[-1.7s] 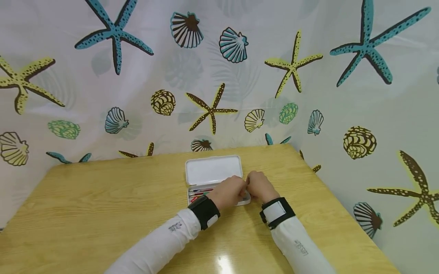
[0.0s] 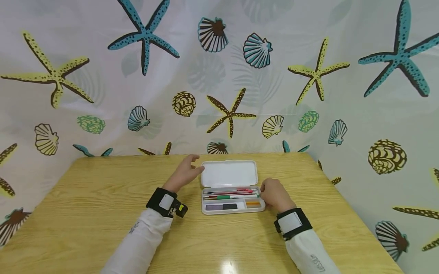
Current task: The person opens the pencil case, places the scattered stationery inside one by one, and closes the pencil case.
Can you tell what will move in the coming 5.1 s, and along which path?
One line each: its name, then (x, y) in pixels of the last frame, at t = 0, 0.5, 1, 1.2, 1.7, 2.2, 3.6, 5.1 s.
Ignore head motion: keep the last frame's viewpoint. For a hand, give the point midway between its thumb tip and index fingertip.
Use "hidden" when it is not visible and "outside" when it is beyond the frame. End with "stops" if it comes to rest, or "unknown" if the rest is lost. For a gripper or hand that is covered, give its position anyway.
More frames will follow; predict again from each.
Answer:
white plastic pencil case: (231, 187) (231, 187) (231, 187) (231, 187) (231, 187) (232, 191) (230, 198) (230, 200)
left hand: (204, 160) (204, 161) (202, 160) (202, 160) (203, 159) (213, 167) (223, 182) unknown
right hand: (260, 191) (261, 192) (261, 191) (261, 191) (260, 191) (258, 190) (252, 170) (233, 191)

